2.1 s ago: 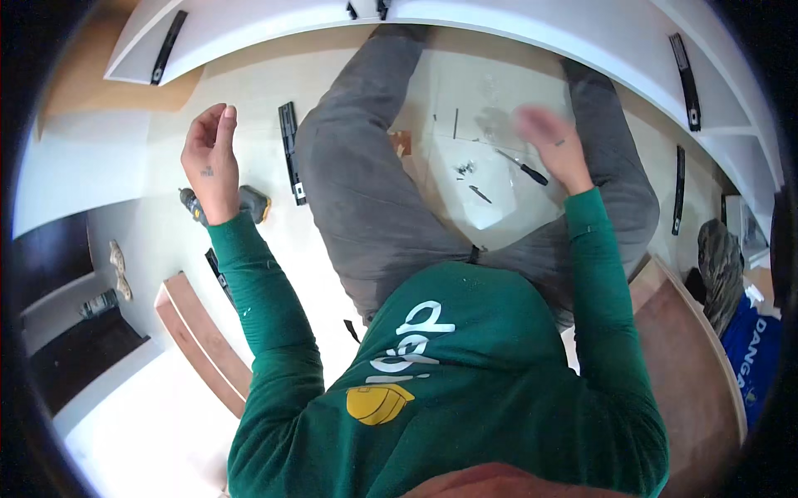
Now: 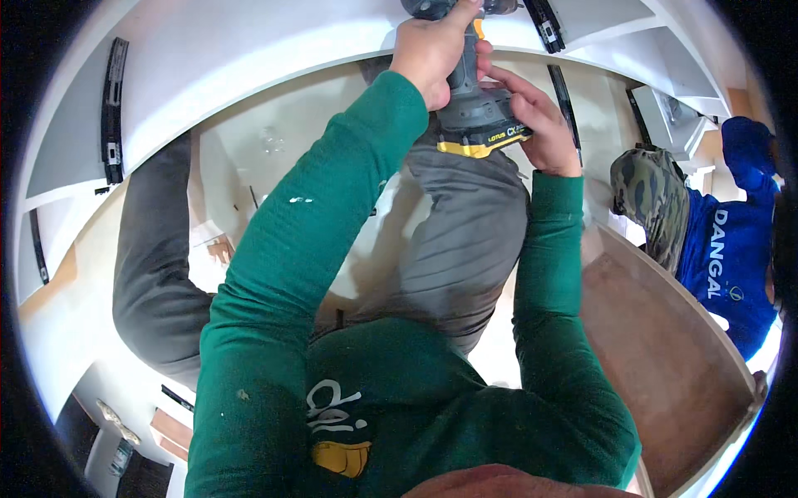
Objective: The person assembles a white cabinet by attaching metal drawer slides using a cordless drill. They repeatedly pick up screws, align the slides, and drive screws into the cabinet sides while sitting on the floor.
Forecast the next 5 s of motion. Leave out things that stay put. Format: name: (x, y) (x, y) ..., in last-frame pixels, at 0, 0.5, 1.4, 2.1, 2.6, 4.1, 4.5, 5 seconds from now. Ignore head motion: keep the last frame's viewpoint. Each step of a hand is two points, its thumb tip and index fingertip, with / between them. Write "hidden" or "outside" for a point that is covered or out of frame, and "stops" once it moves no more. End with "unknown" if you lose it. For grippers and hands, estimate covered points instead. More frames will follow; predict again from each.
gray and yellow cordless drill: (466, 68) (497, 58) (488, 68) (496, 74) (487, 69) (271, 141) (143, 298) (148, 321)
left hand: outside/(478, 32) outside/(504, 25) (514, 31)/(505, 30) (512, 23)/(507, 29) (508, 21)/(503, 29) (445, 23)/(443, 24) (234, 132)/(250, 123) (133, 312)/(136, 274)
right hand: (522, 83)/(480, 67) (507, 90)/(493, 62) (504, 82)/(475, 67) (514, 85)/(484, 67) (519, 84)/(486, 69) (553, 9)/(558, 6) (366, 209)/(368, 196) (300, 257)/(312, 231)

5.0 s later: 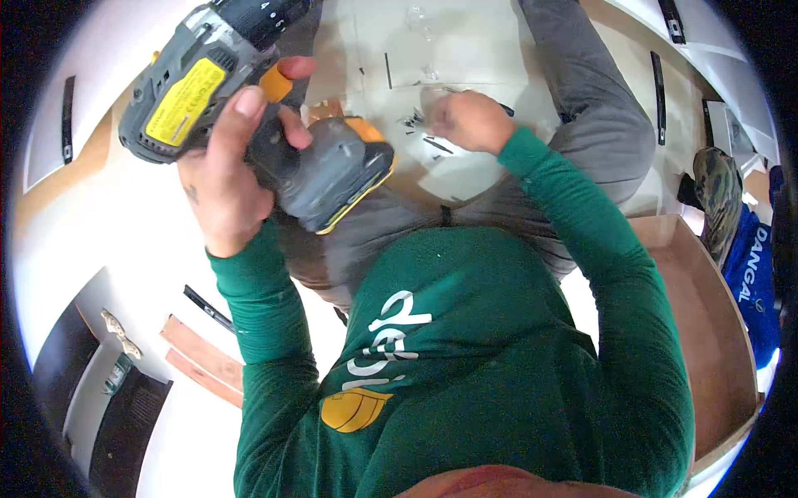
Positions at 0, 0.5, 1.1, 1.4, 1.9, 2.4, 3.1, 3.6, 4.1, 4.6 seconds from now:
gray and yellow cordless drill: (256, 124) (530, 113) (505, 148) (496, 143) (519, 124) (524, 138) (535, 134) (530, 146) (535, 136) (537, 146)
thin dark twist drill bit: (388, 70) (388, 70) (388, 70) (388, 70) (388, 70) (388, 56) (389, 37) (415, 32) (480, 24) (494, 30)
short metal screwdriver bit: hidden (449, 1) (419, 53) (422, 54) hidden hidden (428, 78) hidden hidden hidden
left hand: (259, 84)/(276, 50) (474, 113)/(448, 41) (453, 32)/(467, 45) (467, 44)/(465, 48) (461, 33)/(498, 46) (436, 60)/(413, 63) (396, 45)/(388, 53) (451, 8)/(470, 12) (468, 18)/(504, 31) (477, 28)/(514, 42)
right hand: (426, 135)/(438, 115) (517, 120)/(509, 79) (483, 169)/(506, 92) (478, 160)/(496, 105) (497, 148)/(496, 129) (521, 144)/(533, 97) (576, 132)/(532, 93) (585, 145)/(522, 101) (517, 158)/(511, 111) (503, 158)/(532, 107)

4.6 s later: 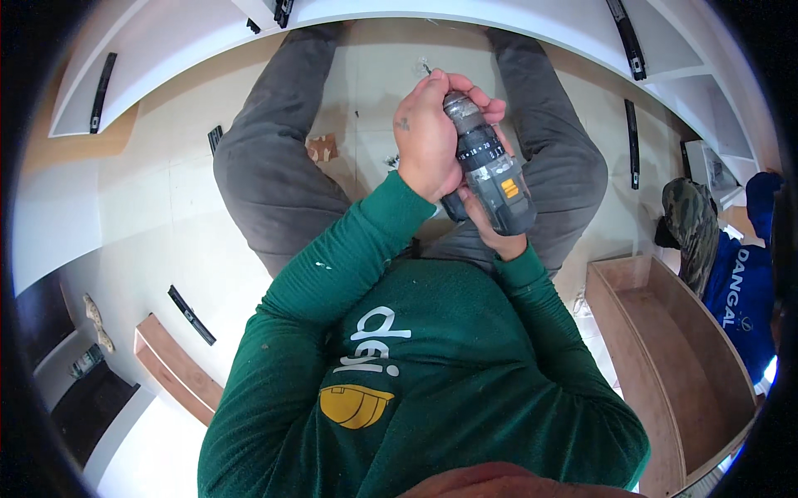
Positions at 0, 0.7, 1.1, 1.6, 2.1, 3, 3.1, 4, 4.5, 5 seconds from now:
gray and yellow cordless drill: (489, 174) (489, 177) (487, 180) (458, 179) (542, 86) (599, 77) (597, 76) (597, 78) (591, 79) (587, 101)
left hand: (437, 76)/(465, 86) (437, 74)/(470, 87) (445, 75)/(476, 92) (463, 100)/(460, 104) (596, 23)/(595, 47) (617, 33)/(594, 34) (615, 33)/(592, 35) (614, 35)/(600, 39) (610, 26)/(595, 33) (610, 26)/(593, 33)
right hand: (463, 190)/(488, 145) (462, 192)/(497, 133) (458, 185)/(494, 130) (446, 189)/(472, 131) (514, 132)/(545, 84) (576, 63)/(595, 69) (575, 63)/(595, 70) (574, 67)/(599, 78) (578, 57)/(603, 69) (578, 58)/(601, 69)

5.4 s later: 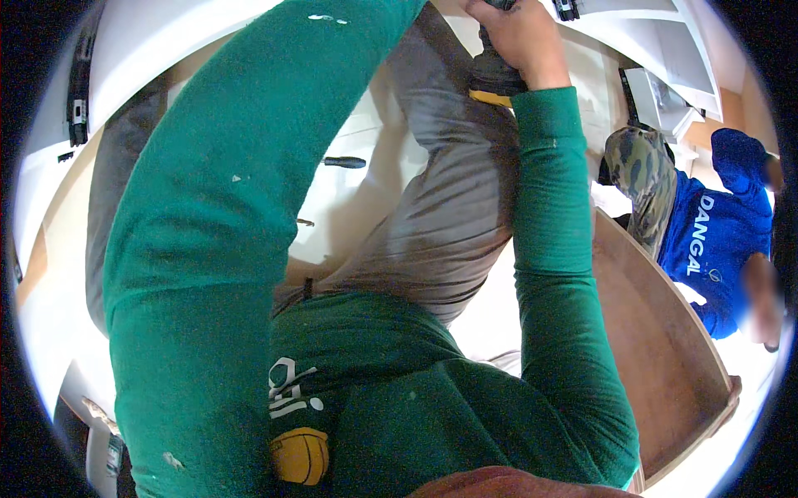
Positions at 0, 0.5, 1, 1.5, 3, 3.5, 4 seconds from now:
gray and yellow cordless drill: (493, 56) (492, 46) (497, 23) (494, 6) (326, 232) (346, 217) (349, 220)
thin dark twist drill bit: hidden hidden hidden hidden (219, 160) (228, 157) (250, 191)
left hand: outside outside outside outside (232, 164)/(248, 176) (232, 147)/(272, 153) (204, 120)/(224, 123)
right hand: (473, 5)/(511, 11) (473, 7)/(514, 10) (468, 8)/(518, 11) (461, 3)/(512, 7) (320, 245)/(317, 237) (333, 231)/(327, 220) (336, 229)/(336, 191)

